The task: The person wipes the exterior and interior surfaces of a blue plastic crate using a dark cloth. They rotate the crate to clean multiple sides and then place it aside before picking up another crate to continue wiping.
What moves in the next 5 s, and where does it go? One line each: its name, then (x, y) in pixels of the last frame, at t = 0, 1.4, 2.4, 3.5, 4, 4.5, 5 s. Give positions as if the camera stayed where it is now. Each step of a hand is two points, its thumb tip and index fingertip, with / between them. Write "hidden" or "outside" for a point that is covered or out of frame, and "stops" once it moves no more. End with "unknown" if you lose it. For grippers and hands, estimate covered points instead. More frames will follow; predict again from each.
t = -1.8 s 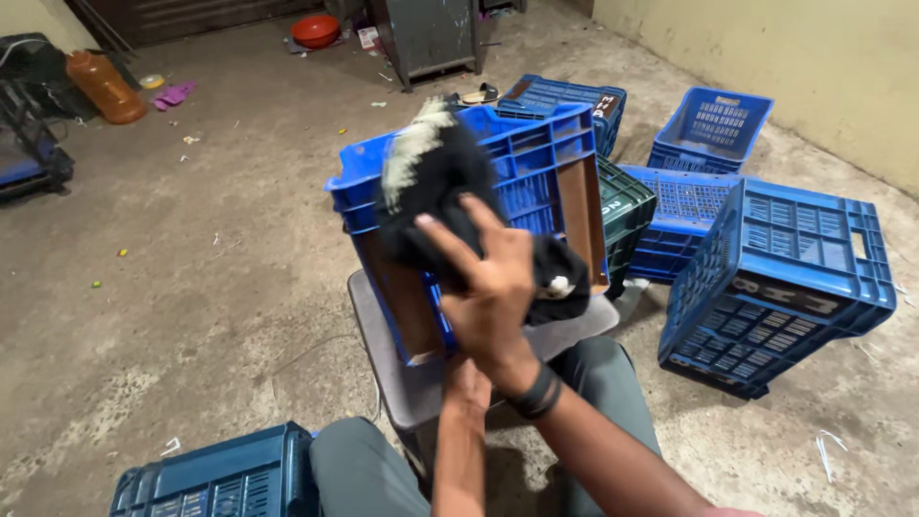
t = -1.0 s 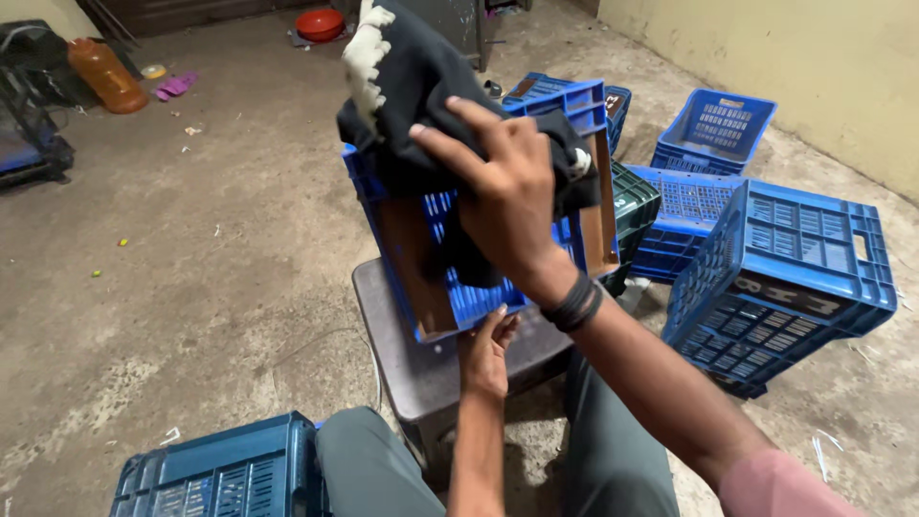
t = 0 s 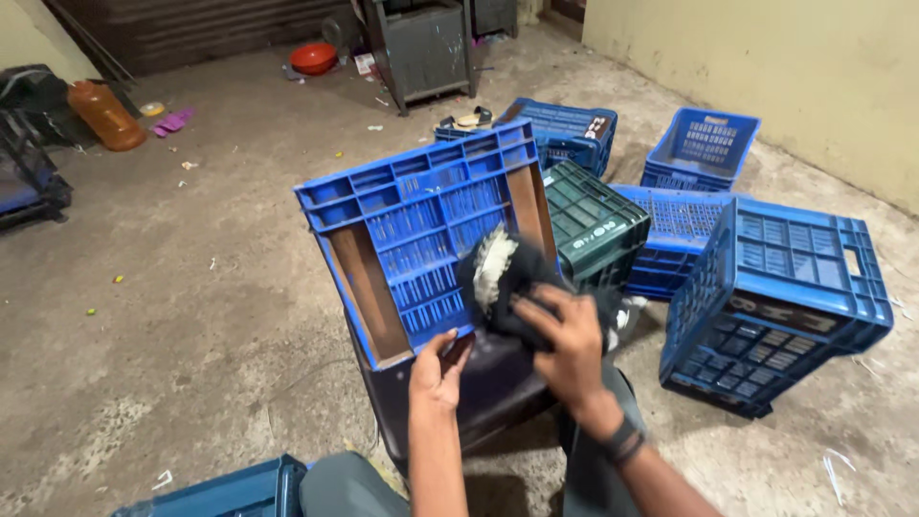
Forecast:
black cloth with white patches: (517, 287) (389, 229) (470, 319) (563, 282) (493, 277) (442, 190) (440, 349)
bright blue crate with brown corners: (428, 237) (473, 249) (432, 240) (431, 256) (425, 246) (414, 271) (436, 248)
left hand: (450, 334)/(449, 327) (485, 354)/(481, 344) (441, 360)/(451, 343) (459, 362)/(457, 355) (448, 355)/(454, 348) stops
right hand: (545, 340)/(519, 303) (434, 268)/(394, 230) (498, 365)/(466, 335) (609, 330)/(600, 277) (500, 337)/(485, 295) (494, 230)/(475, 194) (477, 400)/(446, 373)

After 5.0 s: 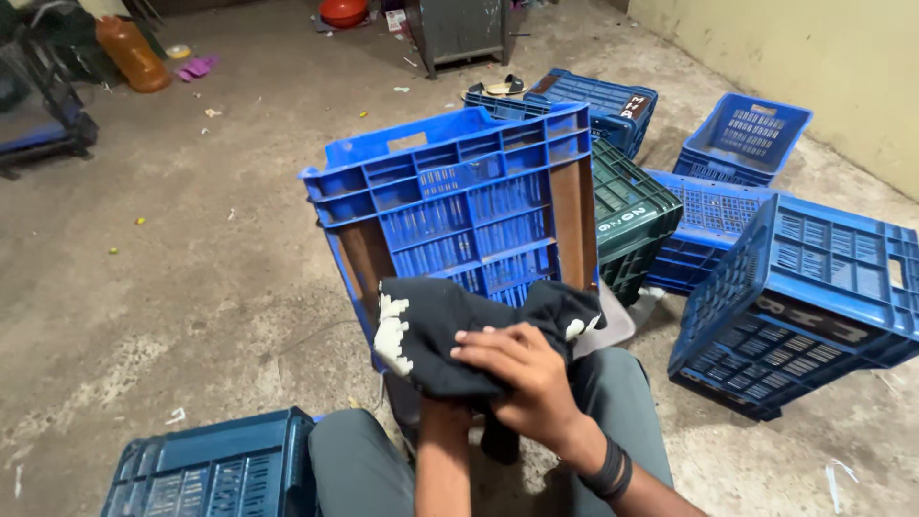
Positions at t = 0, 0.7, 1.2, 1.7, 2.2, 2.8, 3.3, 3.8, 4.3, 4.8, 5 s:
black cloth with white patches: (459, 330) (427, 337) (498, 164) (511, 297) (567, 174) (591, 195) (406, 300) (408, 193) (475, 240) (427, 296) (419, 324)
bright blue crate with brown corners: (459, 223) (460, 217) (437, 238) (454, 210) (446, 236) (464, 232) (469, 207) (483, 231) (454, 228) (460, 200) (459, 208)
left hand: (469, 333)/(467, 324) (456, 330)/(454, 312) (463, 330)/(467, 325) (458, 330)/(460, 323) (472, 339)/(474, 335) (482, 334)/(484, 330) (434, 332)/(428, 315) (481, 343)/(481, 335) (473, 344)/(473, 335) (446, 340)/(457, 317) (438, 345)/(453, 313)
right hand: (492, 386)/(464, 355) (425, 392)/(394, 373) (539, 211)/(513, 178) (568, 320)/(542, 287) (612, 215)/(604, 170) (641, 239)/(648, 181) (428, 367)/(389, 339) (453, 249)/(416, 223) (528, 259)/(500, 230) (448, 350)/(414, 327) (452, 370)/(408, 351)

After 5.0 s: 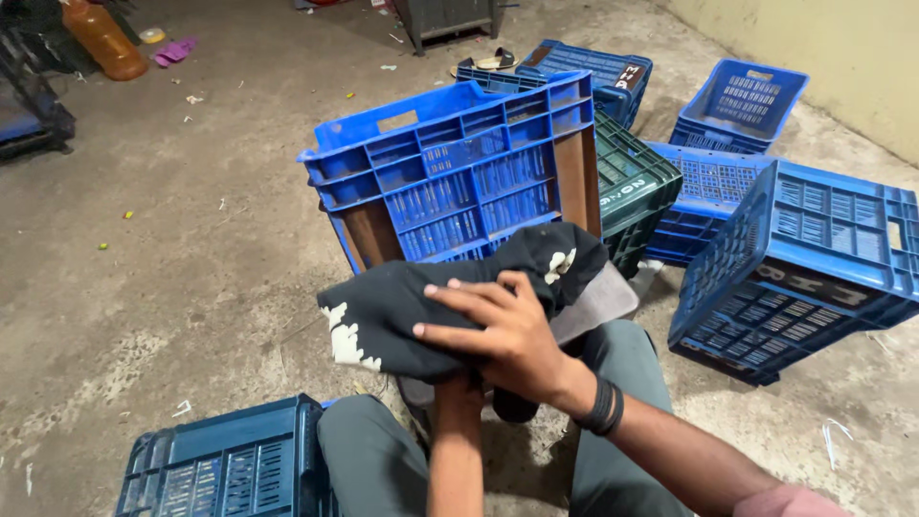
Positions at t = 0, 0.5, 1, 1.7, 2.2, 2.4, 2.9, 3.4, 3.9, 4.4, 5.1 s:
black cloth with white patches: (431, 302) (407, 167) (470, 269) (546, 343) (500, 325) (622, 202) (681, 264) (646, 367) (649, 372) (694, 393) (796, 304)
bright blue crate with brown corners: (459, 187) (503, 190) (463, 170) (464, 188) (638, 154) (731, 86) (638, 87) stops
teal blue crate: (223, 464) (223, 464) (223, 464) (223, 464) (223, 464) (223, 464) (223, 464) (223, 464) (166, 464) (294, 253) (458, 244)
left hand: (448, 323)/(460, 292) (495, 313)/(490, 298) (488, 305)/(484, 294) (486, 298)/(484, 295) (625, 291)/(626, 289) (705, 187)/(706, 187) (229, 467)/(250, 445) (81, 504)/(120, 476) (99, 428)/(154, 396) (276, 299)/(327, 283) (331, 259)/(384, 250)
right hand: (466, 346)/(422, 329) (428, 223)/(385, 205) (513, 298)/(476, 288) (569, 367)/(571, 328) (637, 307)/(636, 291) (731, 188)/(719, 171) (702, 308)/(693, 294) (648, 376)/(645, 367) (655, 402)/(650, 396) (693, 413)/(686, 401) (839, 326)/(824, 283)

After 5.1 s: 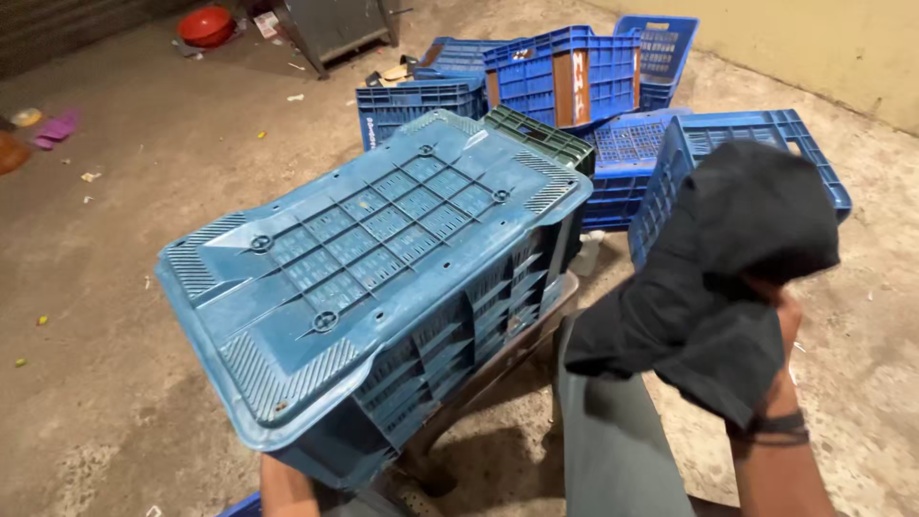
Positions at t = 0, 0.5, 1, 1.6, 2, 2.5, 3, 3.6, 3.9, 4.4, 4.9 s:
black cloth with white patches: (718, 273) (542, 116) (499, 144) (379, 228) (473, 170) (413, 236) (468, 196) (355, 272) (366, 249) (301, 242) (384, 177)
teal blue crate: (381, 273) (362, 270) (349, 243) (362, 245) (357, 259) (337, 281) (333, 282) (318, 275) (321, 277) (322, 272) (313, 251)
left hand: (236, 325)/(299, 299) (222, 327)/(240, 314) (251, 299)/(223, 286) (233, 301)/(237, 288) (260, 305)/(244, 298) (248, 305)/(240, 304) (245, 286)/(239, 291) (187, 308)/(203, 281) (166, 324)/(193, 283) (174, 325)/(177, 295) (183, 304)/(187, 286)
right hand: (761, 289)/(740, 246) (589, 117)/(574, 56) (513, 137)/(506, 81) (380, 265)/(330, 219) (510, 186)/(480, 132) (446, 259)/(395, 221) (463, 212)/(432, 175) (405, 289)/(351, 254) (361, 283)/(309, 241) (291, 219)/(249, 190) (389, 144)/(369, 112)

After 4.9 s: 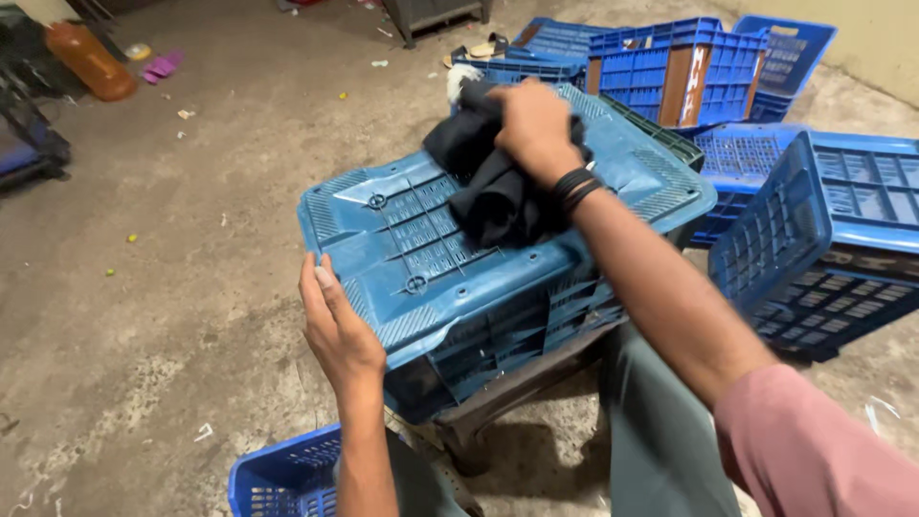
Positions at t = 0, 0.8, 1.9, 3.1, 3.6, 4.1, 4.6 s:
black cloth with white patches: (495, 165) (417, 166) (423, 179) (554, 205) (584, 192) (584, 126) (361, 188)
teal blue crate: (495, 237) (498, 243) (506, 254) (494, 254) (491, 258) (492, 254) (501, 250)
left hand: (318, 271)/(310, 251) (321, 279)/(304, 252) (317, 281)/(303, 260) (428, 276)/(409, 258) (421, 262)/(399, 251) (442, 270)/(406, 259) (349, 250)/(353, 238)
right hand: (508, 130)/(493, 95) (388, 181)/(363, 152) (394, 171)/(367, 160) (514, 227)/(495, 194) (587, 181)/(567, 141) (536, 96)/(545, 72) (361, 194)/(320, 173)

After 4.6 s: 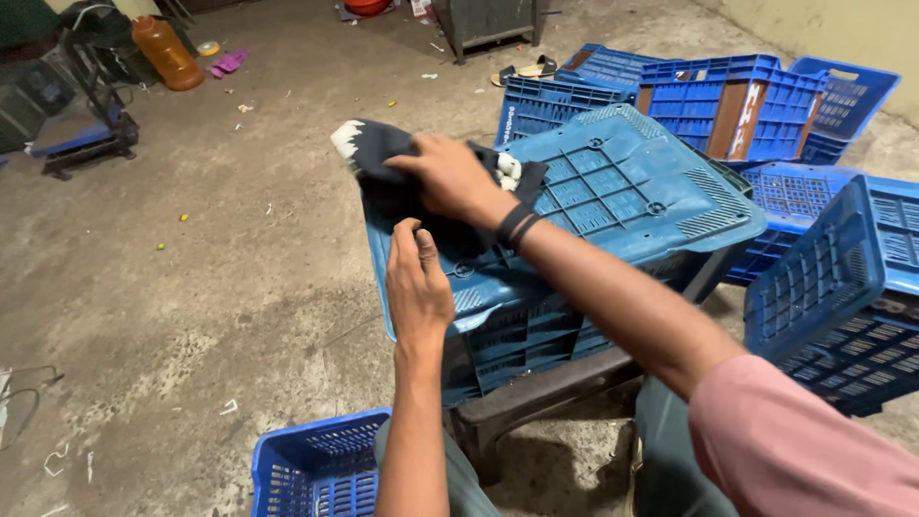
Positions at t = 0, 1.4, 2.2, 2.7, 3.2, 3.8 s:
black cloth with white patches: (424, 180) (654, 185) (593, 225) (570, 225) (656, 199) (537, 250)
left hand: (422, 230)/(419, 222) (426, 230)/(434, 222) (421, 228)/(433, 230) (435, 232)/(415, 217) (464, 231)/(438, 233) (443, 226)/(433, 227)
right hand: (422, 185)/(389, 162) (672, 190)/(656, 145) (623, 240)/(585, 193) (548, 251)/(519, 206) (674, 202)/(664, 151) (568, 294)/(522, 246)

